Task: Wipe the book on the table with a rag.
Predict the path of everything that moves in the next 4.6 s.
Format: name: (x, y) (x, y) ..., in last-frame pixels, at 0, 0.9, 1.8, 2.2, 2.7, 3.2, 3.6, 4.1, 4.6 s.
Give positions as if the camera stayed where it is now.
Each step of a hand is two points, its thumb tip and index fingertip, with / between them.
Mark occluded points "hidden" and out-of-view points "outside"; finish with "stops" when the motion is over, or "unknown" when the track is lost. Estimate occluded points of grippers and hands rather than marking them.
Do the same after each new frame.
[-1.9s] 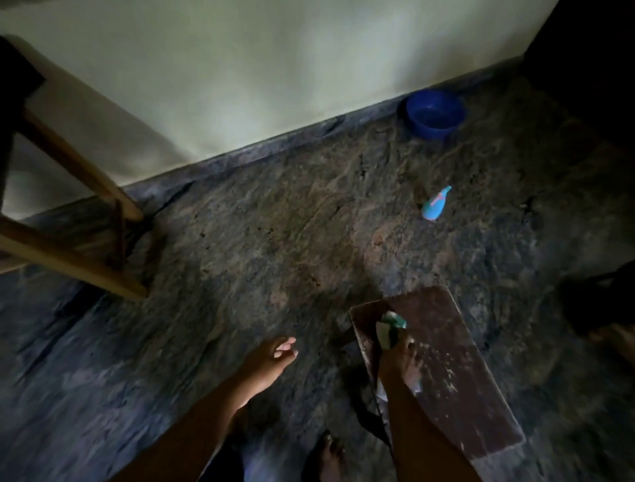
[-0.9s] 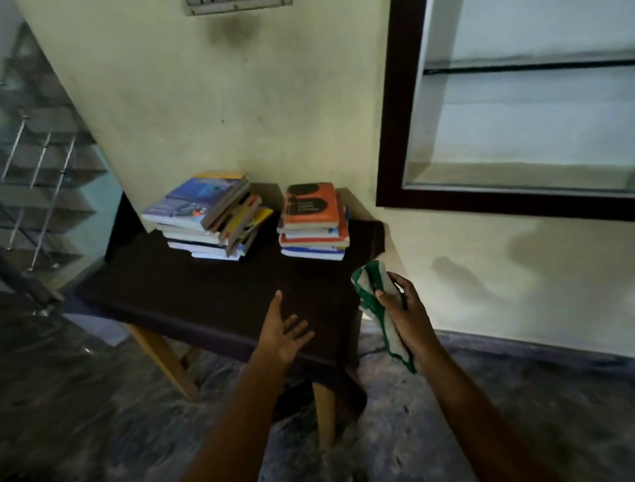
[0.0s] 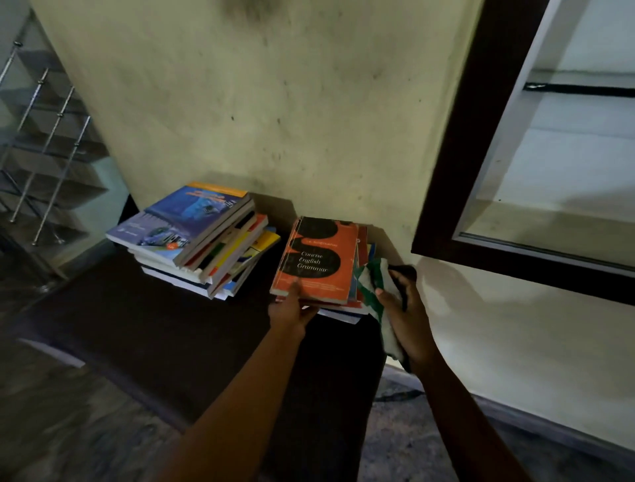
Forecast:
green and white rag: (380, 298) (237, 323) (175, 471) (226, 350) (267, 345) (230, 318) (187, 378) (254, 362) (343, 348)
orange English grammar book: (316, 259) (224, 408) (225, 403) (211, 388) (210, 378) (218, 387) (226, 373) (218, 388) (303, 401)
left hand: (304, 283)/(293, 292) (183, 467)/(191, 463) outside/(181, 468) (177, 407)/(175, 400) (200, 424)/(210, 404) (166, 416)/(160, 417) (162, 426)/(169, 421) (178, 408)/(184, 403) (308, 463)/(323, 441)
right hand: (376, 290)/(386, 271) (236, 322)/(230, 295) outside (249, 358)/(225, 337) (282, 356)/(263, 331) (240, 328)/(223, 295) (201, 414)/(174, 391) (266, 369)/(251, 338) (353, 359)/(344, 320)

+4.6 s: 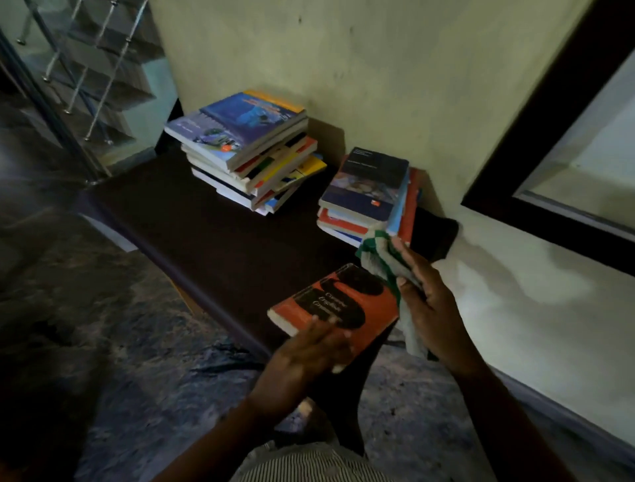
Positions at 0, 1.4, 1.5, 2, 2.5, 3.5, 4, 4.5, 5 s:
green and white rag: (387, 268) (380, 232) (349, 224) (256, 226) (203, 286) (271, 242) (222, 264) (266, 255) (381, 250)
orange English grammar book: (335, 310) (333, 323) stops
dark navy paperback book: (365, 184) (328, 201) (289, 223) (232, 274) (247, 258) (234, 277) (247, 265) (230, 275) (330, 294)
left hand: (334, 359)/(349, 346) (294, 219)/(291, 217) (262, 229)/(260, 233) (195, 295)/(199, 294) (158, 302)/(195, 299) (205, 324)/(193, 298) (173, 296)/(195, 301) (196, 286)/(198, 287) (327, 348)/(337, 338)
right hand: (396, 280)/(393, 243) (384, 244)/(381, 210) (357, 237)/(351, 203) (264, 237)/(250, 216) (217, 316)/(191, 306) (284, 250)/(267, 227) (228, 302)/(209, 276) (278, 262)/(264, 230) (391, 262)/(387, 226)

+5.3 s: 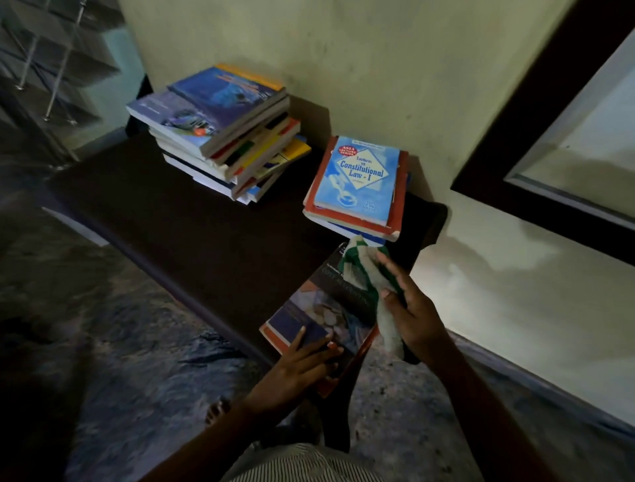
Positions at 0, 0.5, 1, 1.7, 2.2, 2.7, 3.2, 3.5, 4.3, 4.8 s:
green and white rag: (369, 278) (393, 247) (381, 239) (228, 238) (194, 259) (206, 266) (255, 226) (250, 229) (213, 266) (347, 236)
light blue constitutional law book: (357, 179) (357, 179) (350, 182) (214, 281) (213, 280) (206, 280) (216, 267) (219, 279) (225, 278) (280, 281)
left hand: (331, 368)/(338, 360) (309, 193)/(311, 210) (323, 201)/(321, 210) (173, 306)/(178, 305) (161, 316)/(170, 314) (161, 302)/(161, 305) (207, 309)/(216, 297) (198, 323)/(174, 296) (179, 298)/(186, 295) (284, 330)/(301, 304)
right hand: (378, 286)/(378, 255) (400, 255)/(403, 222) (389, 246)/(392, 214) (248, 246)/(221, 220) (214, 289)/(185, 272) (234, 275)/(206, 256) (270, 241)/(251, 213) (262, 237)/(242, 214) (239, 280)/(207, 258) (357, 253)/(335, 215)

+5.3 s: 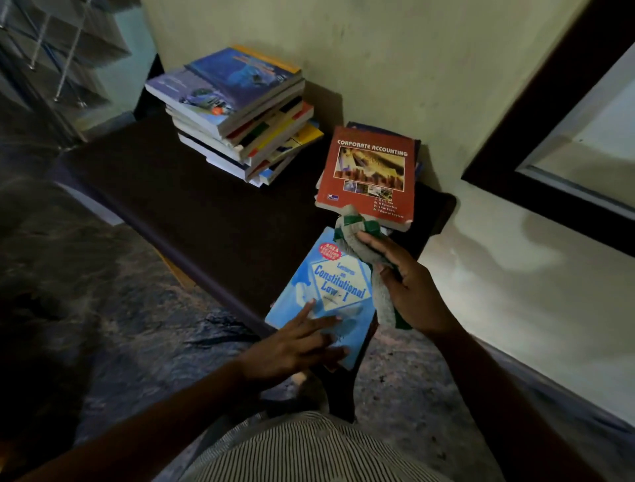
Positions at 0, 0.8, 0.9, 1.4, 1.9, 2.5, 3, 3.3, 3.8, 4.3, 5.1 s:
green and white rag: (365, 246) (400, 207) (399, 198) (259, 186) (228, 205) (288, 213) (210, 296) (238, 237) (284, 196) (229, 214) (207, 289)
light blue constitutional law book: (327, 295) (354, 289) stops
red corporate accounting book: (368, 175) (368, 171) (354, 177) (235, 253) (241, 254) (235, 254) (244, 249) (237, 249) (195, 220) (216, 270) (226, 269)
left hand: (327, 344)/(348, 334) (333, 193)/(330, 199) (317, 192)/(318, 197) (184, 267)/(184, 261) (179, 279)/(188, 271) (146, 274)/(184, 272) (166, 271)/(185, 272) (172, 254)/(171, 246) (202, 265)/(213, 240) (210, 322)/(175, 284) (159, 324)/(162, 306)
right hand: (376, 266)/(360, 235) (413, 233)/(404, 200) (412, 227)/(403, 193) (276, 203)/(251, 177) (232, 237)/(214, 201) (288, 229)/(283, 201) (229, 321)/(198, 300) (255, 251)/(233, 216) (296, 215)/(289, 176) (247, 225)/(223, 198) (234, 289)/(196, 285)

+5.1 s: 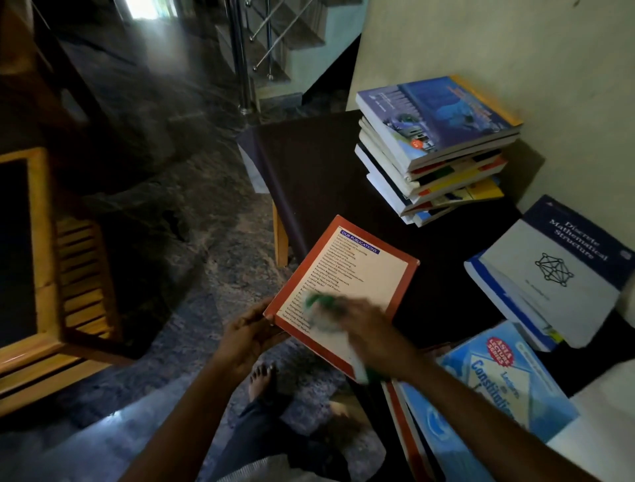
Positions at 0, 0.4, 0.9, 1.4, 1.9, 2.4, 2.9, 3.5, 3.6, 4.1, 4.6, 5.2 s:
green and white rag: (325, 312) (359, 296) (369, 315) outside outside (634, 368) (593, 296) (398, 237) (389, 230) (321, 258) (423, 256) (338, 295)
red corporate accounting book: (342, 293) (340, 293) (342, 290) (506, 363) (462, 379) (476, 389) stops
white and navy discrete mathematics book: (556, 268) (556, 268) (556, 268) (556, 268) (556, 268) (556, 268) (522, 254) (363, 288) (357, 288) (367, 285) (348, 283) (360, 278)
left hand: (270, 318)/(279, 303) (284, 317)/(300, 325) (300, 323)/(288, 297) (431, 441)/(465, 412) outside (496, 252)/(493, 260) (465, 260)/(465, 257) (307, 274)/(312, 273) (298, 279)/(303, 278) (280, 280)/(299, 280) (290, 269)/(296, 264) (298, 270)/(302, 264)
right hand: (349, 325)/(318, 303) (369, 324)/(341, 291) (394, 336)/(368, 308) outside outside (631, 399)/outside (584, 322)/(603, 280) (415, 258)/(403, 220) (402, 250)/(388, 214) (328, 293)/(308, 257) (405, 282)/(414, 244) (347, 307)/(343, 271)

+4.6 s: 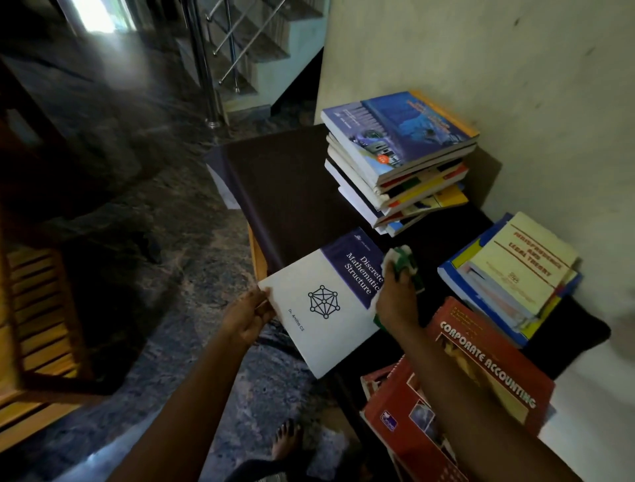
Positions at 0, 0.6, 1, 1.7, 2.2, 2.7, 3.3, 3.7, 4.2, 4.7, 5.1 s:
green and white rag: (399, 266) (317, 316) (428, 252) (342, 231) (272, 247) (371, 251) (307, 311) (513, 315) outside outside outside
white and navy discrete mathematics book: (327, 300) (338, 295) (313, 232) (304, 278) (317, 275) (306, 278) (314, 276) (365, 291) (482, 428) (497, 447) (500, 423)
left hand: (268, 291)/(273, 285) (276, 291)/(279, 285) (285, 253)/(299, 229) (272, 302)/(244, 273) (267, 311)/(256, 284) (270, 312)/(261, 283) (264, 291)/(263, 282) (343, 293)/(348, 260) outside outside/(497, 452) (491, 256)/(485, 259)
right hand: (383, 293)/(389, 255) (328, 327)/(320, 290) (435, 263)/(437, 227) (350, 240)/(342, 213) (282, 275)/(266, 244) (373, 278)/(363, 242) (326, 327)/(311, 290) (519, 332)/(541, 288) outside outside outside

